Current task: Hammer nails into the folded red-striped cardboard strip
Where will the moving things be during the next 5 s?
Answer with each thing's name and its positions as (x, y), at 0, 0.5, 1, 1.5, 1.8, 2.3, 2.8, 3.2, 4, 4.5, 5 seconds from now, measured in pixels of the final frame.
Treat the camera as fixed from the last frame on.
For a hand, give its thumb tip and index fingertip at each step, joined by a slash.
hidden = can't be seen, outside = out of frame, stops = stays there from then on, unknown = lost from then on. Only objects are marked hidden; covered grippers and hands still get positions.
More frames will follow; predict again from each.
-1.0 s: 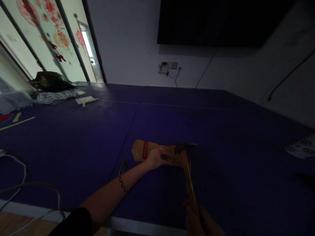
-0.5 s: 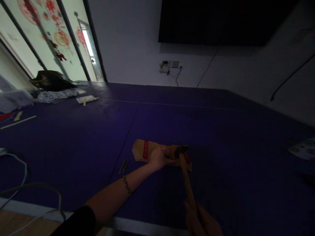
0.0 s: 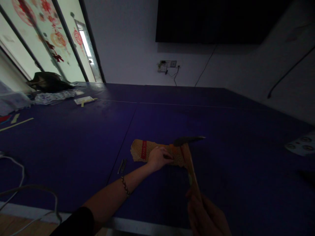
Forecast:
wooden-handled hammer: (192, 172) (200, 156) (199, 155) (198, 156) (198, 156) (196, 157) (196, 156) (196, 156) (197, 155) (194, 158) (195, 158)
small metal nail: hidden hidden hidden hidden hidden hidden (117, 161) (114, 155) (159, 154) (163, 158) (161, 158)
left hand: (174, 161)/(172, 159) (172, 163)/(169, 148) (160, 159)/(159, 148) (117, 165)/(116, 168) (118, 164)/(117, 167) (119, 163)/(116, 166) (115, 165)/(116, 166) (115, 158)/(114, 161) (159, 155)/(156, 155) (162, 158)/(162, 160) (161, 159)/(161, 160)
right hand: (192, 190)/(185, 190) (196, 149)/(197, 157) (195, 148)/(197, 156) (193, 149)/(197, 157) (194, 148)/(198, 156) (193, 149)/(196, 157) (192, 149)/(196, 157) (192, 150)/(196, 158) (193, 149)/(196, 157) (190, 151)/(193, 158) (191, 151)/(195, 159)

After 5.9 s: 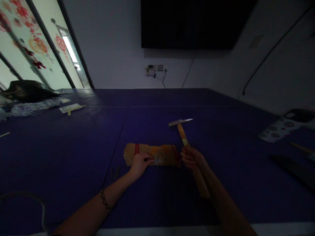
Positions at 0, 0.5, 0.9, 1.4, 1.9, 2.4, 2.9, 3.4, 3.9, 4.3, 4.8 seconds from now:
wooden-handled hammer: (190, 155) (166, 179) (165, 180) (163, 180) (164, 180) (168, 178) (165, 178) (167, 177) (194, 150) (194, 151) (191, 152)
left hand: (155, 161)/(155, 163) (153, 161)/(152, 164) (153, 162)/(152, 165) (154, 162)/(153, 165) (154, 162)/(155, 165) (155, 162)/(156, 162) (154, 162)/(155, 164) (155, 162)/(156, 163) (156, 164)/(155, 159) (154, 165)/(154, 158) (122, 155)/(123, 156)
right hand: (186, 148)/(187, 154) (162, 202)/(164, 213) (160, 198)/(159, 207) (162, 199)/(161, 208) (160, 198)/(159, 207) (161, 198)/(160, 206) (161, 198)/(159, 207) (162, 195)/(164, 207) (193, 142)/(195, 151) (190, 143)/(195, 149) (187, 145)/(193, 151)

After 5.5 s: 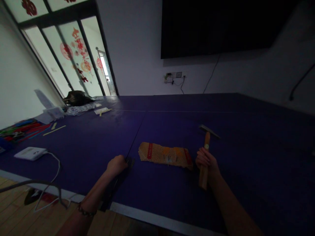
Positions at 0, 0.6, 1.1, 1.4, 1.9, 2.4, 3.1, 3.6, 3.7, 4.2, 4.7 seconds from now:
wooden-handled hammer: (205, 156) (207, 159) (204, 161) (206, 164) (205, 163) (204, 163) (199, 164) (200, 164) (200, 164) (200, 165) (190, 168)
small metal nail: (127, 163) (139, 159) (150, 154) (151, 155) (152, 159) (161, 157) (164, 160) stops
right hand: (201, 149)/(207, 155) (202, 152)/(207, 159) (199, 155)/(204, 163) (200, 158)/(206, 168) (200, 156)/(204, 163) (199, 155)/(204, 162) (191, 155)/(193, 158) (192, 155)/(189, 156) (192, 155)/(190, 156) (192, 155)/(194, 160) unknown

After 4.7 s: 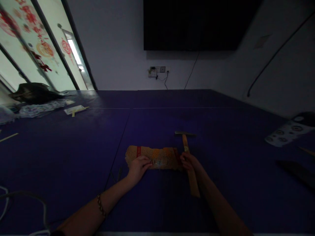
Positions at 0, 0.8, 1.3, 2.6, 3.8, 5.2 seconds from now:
wooden-handled hammer: (180, 168) (160, 182) (160, 183) (175, 177) (204, 158) (186, 165)
left hand: (152, 164)/(153, 166) (153, 163)/(155, 166) (153, 163)/(155, 166) (153, 165)/(154, 165) (111, 179)/(111, 180) (148, 163)/(150, 164)

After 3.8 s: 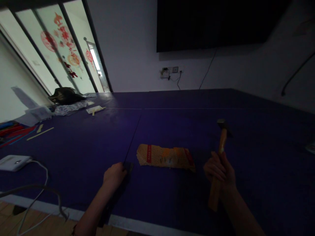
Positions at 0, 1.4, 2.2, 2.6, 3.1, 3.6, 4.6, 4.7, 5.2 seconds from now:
wooden-handled hammer: (219, 161) (198, 167) (198, 168) (198, 168) (198, 168) (198, 169) (171, 182) (172, 181) (168, 181)
left hand: (124, 173)/(123, 174) (159, 162)/(160, 163) (159, 162)/(160, 163) (160, 163)/(161, 164) stops
right hand: (220, 152)/(219, 162) (189, 159)/(185, 154) (189, 159)/(185, 156) (189, 159)/(186, 155) (189, 160)/(186, 156) (188, 159)/(187, 157) (169, 199)/(166, 198) stops

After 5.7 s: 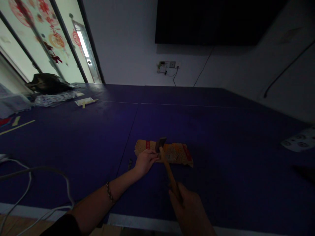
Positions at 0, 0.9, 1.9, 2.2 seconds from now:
wooden-handled hammer: (171, 175) (172, 175) (204, 156) (203, 157)
left hand: (158, 159)/(160, 161) (158, 159)/(160, 160) (156, 161)/(157, 154) (156, 159)/(156, 155)
right hand: (169, 191)/(166, 192) (171, 191)/(167, 194) (202, 150)/(199, 154) (198, 149)/(199, 155)

